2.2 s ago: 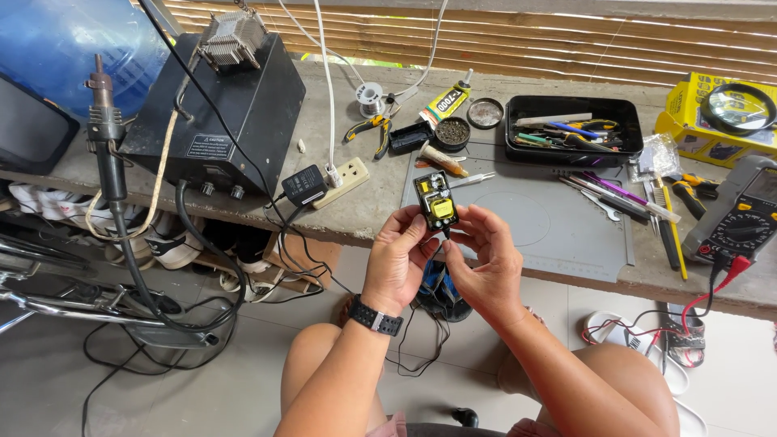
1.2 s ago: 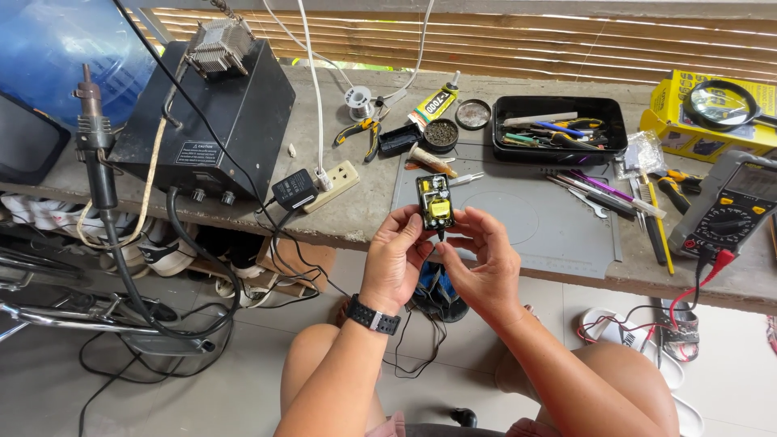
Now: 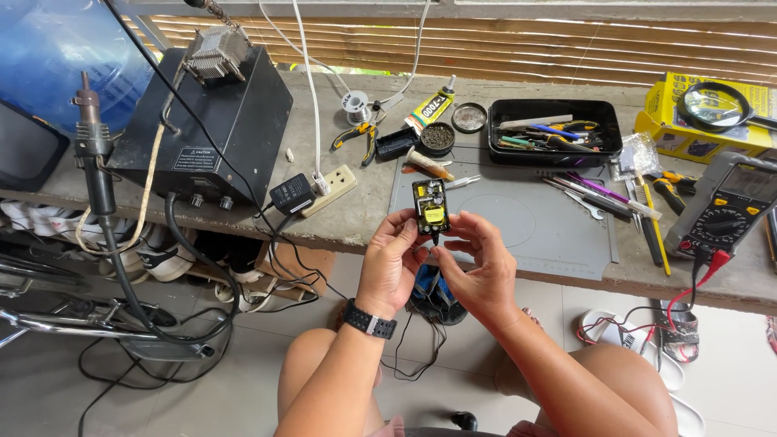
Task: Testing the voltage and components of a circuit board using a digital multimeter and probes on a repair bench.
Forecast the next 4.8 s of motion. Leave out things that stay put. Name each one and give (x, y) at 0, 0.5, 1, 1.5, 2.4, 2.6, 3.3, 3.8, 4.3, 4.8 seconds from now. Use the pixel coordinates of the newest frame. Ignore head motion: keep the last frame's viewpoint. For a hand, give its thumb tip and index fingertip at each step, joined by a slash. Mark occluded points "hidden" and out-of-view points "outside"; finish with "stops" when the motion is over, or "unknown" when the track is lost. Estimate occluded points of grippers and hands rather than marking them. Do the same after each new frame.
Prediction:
small circuit board with black cable: (431, 208) (431, 208) (437, 211) (438, 210) (503, 193) (501, 195) (460, 201) (476, 211) (481, 209) (457, 196)
black adapter casing half with plug pins: (426, 209) (426, 209) (428, 213) (428, 211) (488, 190) (486, 190) (447, 196) (463, 211) (469, 208) (444, 193)
left hand: (415, 217)/(416, 211) (416, 218)/(416, 212) (423, 222)/(419, 216) (422, 223)/(419, 213) (497, 214)/(474, 195) (508, 216)/(493, 188) (460, 220)/(452, 196) (477, 244)/(461, 201) (485, 235)/(473, 202) (451, 210)/(460, 201)
right hand: (436, 249)/(466, 214) (436, 250)/(464, 213) (440, 249)/(466, 211) (441, 247)/(466, 209) (505, 228)/(540, 191) (502, 232)/(535, 193) (488, 231)/(492, 221) (486, 224)/(487, 222) (488, 219)/(489, 221) (513, 216)/(505, 209)

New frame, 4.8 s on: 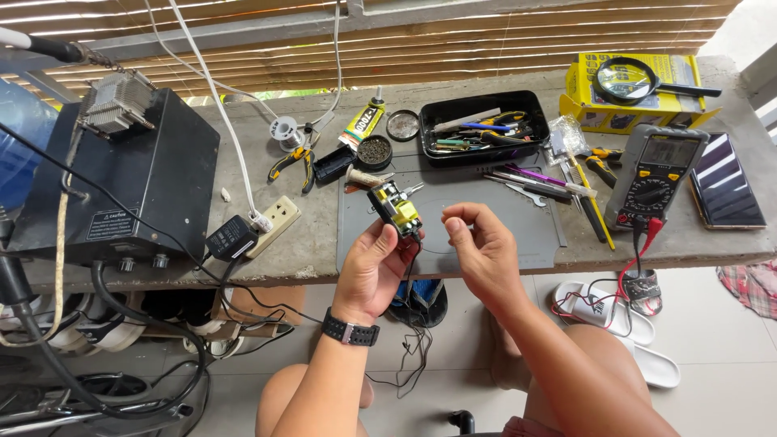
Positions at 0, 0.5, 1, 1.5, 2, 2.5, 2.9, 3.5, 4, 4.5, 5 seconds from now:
small circuit board with black cable: (398, 208) (399, 205) (400, 206) (405, 205) (416, 206) (426, 198) (436, 209) (468, 196) (462, 208) (455, 214) (451, 215)
black adapter casing half with plug pins: (385, 208) (384, 206) (386, 206) (390, 205) (403, 202) (396, 205) (390, 202) (410, 224) (396, 210) (327, 210) (326, 216)
left hand: (394, 224)/(403, 212) (400, 219)/(403, 208) (400, 220)/(399, 210) (403, 221)/(405, 208) (422, 218)/(410, 208) (410, 219)/(404, 218) (407, 217)/(399, 215) (390, 221)/(397, 230) (374, 218)/(385, 216) (307, 222)/(310, 220) (308, 227)/(309, 228)
right hand: (454, 220)/(446, 214) (419, 239)/(417, 233) (431, 229)/(431, 225) (423, 232)/(420, 229) (437, 223)/(434, 222) (460, 207)/(456, 209) (449, 214)/(448, 213) (498, 217)/(501, 216) (478, 243)/(478, 244) (470, 250)/(483, 255) (484, 238)/(493, 250)

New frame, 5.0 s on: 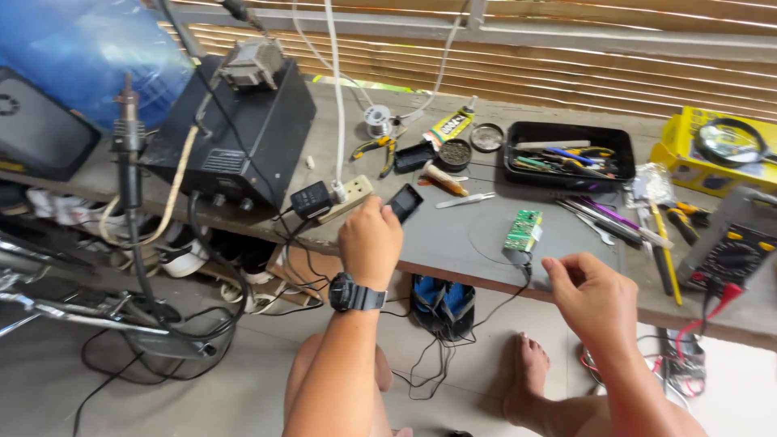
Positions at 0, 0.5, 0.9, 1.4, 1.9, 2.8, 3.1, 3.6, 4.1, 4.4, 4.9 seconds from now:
small circuit board with black cable: (524, 231) (524, 231) (522, 233) (550, 243) (545, 243) (555, 237) (547, 235) (547, 235) (551, 236) (580, 235) (569, 236)
left hand: (384, 211)/(383, 212) (437, 214)/(428, 196) (493, 277)/(488, 290) (515, 300)/(510, 308) (541, 322)/(529, 306) (463, 230)/(459, 237) (449, 207)/(444, 201) (468, 216)/(438, 187) (481, 234)/(474, 234) (554, 253)/(549, 258) (593, 276)/(586, 266)
right hand: (550, 263)/(555, 277) (563, 263)/(565, 262) (517, 272)/(533, 274) (573, 275)/(572, 285) (568, 275)/(573, 293) (524, 286)/(522, 277) (522, 290)/(519, 281) (541, 297)/(536, 290) (568, 288)/(562, 283) (572, 278)/(568, 275) (574, 269)/(577, 249)

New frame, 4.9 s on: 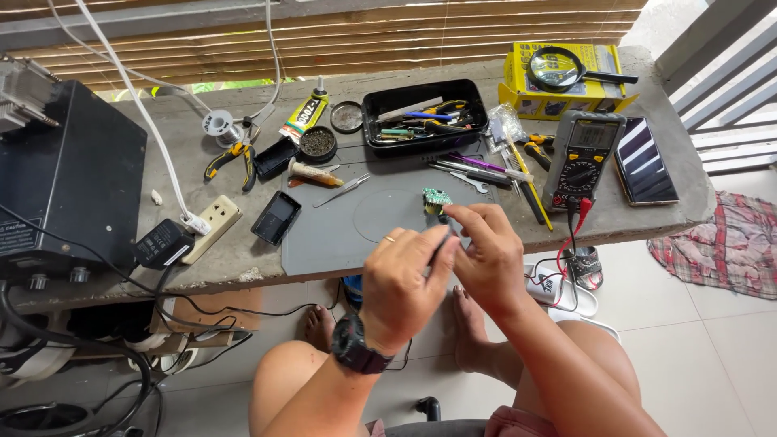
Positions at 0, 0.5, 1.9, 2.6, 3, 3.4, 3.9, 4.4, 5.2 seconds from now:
small circuit board with black cable: (436, 200) (465, 180) (466, 187) (464, 184) (461, 183) (459, 184) (448, 188) (432, 183) (419, 184)
left hand: (456, 239)/(449, 230) (453, 263)/(448, 244) (428, 244)/(424, 233) (430, 244)/(423, 234) (428, 242)/(423, 233) (428, 243)/(422, 234) (432, 243)/(425, 234) (432, 251)/(425, 244) (425, 252)/(420, 242)
right hand: (452, 229)/(448, 210) (486, 178)/(489, 172) (490, 186)/(492, 178) (482, 181)/(486, 173) (480, 183)/(484, 175) (479, 183)/(482, 174) (469, 185)/(469, 177) (452, 186)/(452, 180) (439, 176)/(434, 170)

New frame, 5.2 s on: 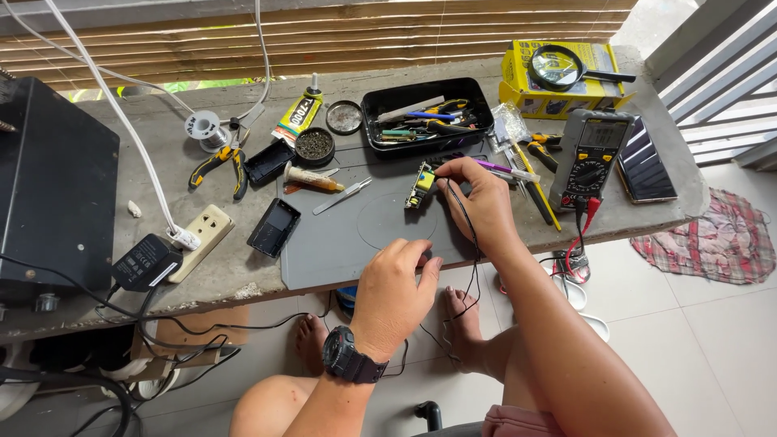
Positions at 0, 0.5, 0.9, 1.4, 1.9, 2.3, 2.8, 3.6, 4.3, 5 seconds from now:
small circuit board with black cable: (421, 186) (408, 184) (399, 186) (392, 192) (390, 202) (387, 205) (390, 206) (392, 204) (400, 186) (420, 213)
left hand: (435, 258)/(427, 247) (417, 264)/(411, 252) (411, 263)/(406, 253) (406, 260)/(402, 254) (406, 259)/(402, 253) (404, 255)/(401, 252) (405, 256)/(401, 252) (402, 259)/(400, 253) (363, 232)/(364, 231) (384, 231)/(381, 226)
right hand: (444, 178)/(438, 171) (421, 173)/(426, 169) (410, 175)/(415, 171) (401, 180)/(408, 178) (406, 185)/(415, 187) (405, 191)/(416, 194) (405, 191)/(419, 194) (408, 187)/(418, 191) (419, 189)/(416, 179) (477, 238)/(463, 231)

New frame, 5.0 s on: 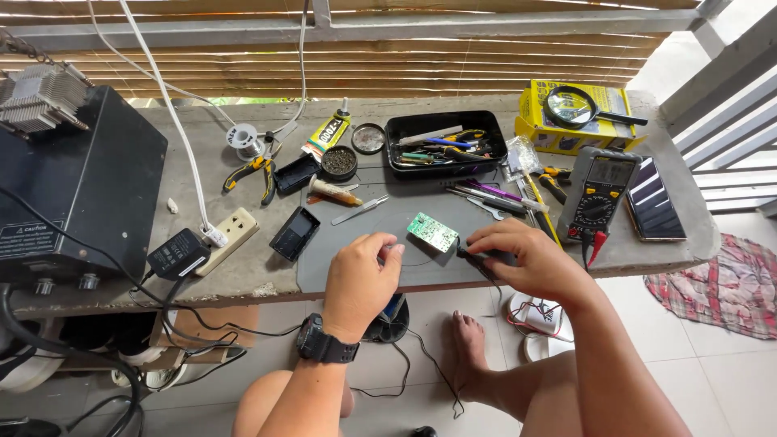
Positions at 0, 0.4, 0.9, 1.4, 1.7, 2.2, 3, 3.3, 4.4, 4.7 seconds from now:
red and black multimeter probes with leads: (546, 312) (546, 312) (546, 312) (564, 302) (551, 311) (565, 343) (520, 371) (522, 412) (583, 342) (577, 317)
left hand: (397, 246)/(395, 241) (449, 264)/(452, 267) (554, 367)/(558, 355) (546, 356)/(545, 338) (553, 365)/(538, 317) (593, 333)/(595, 352) (538, 370)/(560, 363) (579, 418)/(608, 409) (545, 339)/(538, 277) (544, 322)/(531, 263)
right hand: (484, 260)/(471, 252) (490, 248)/(481, 243) (627, 293)/(617, 286) (559, 313)/(569, 292) (551, 313)/(544, 314) (536, 396)/(522, 394) (487, 406)/(462, 336) (466, 388)/(461, 343) (576, 292)/(529, 290) (533, 291)/(526, 285)

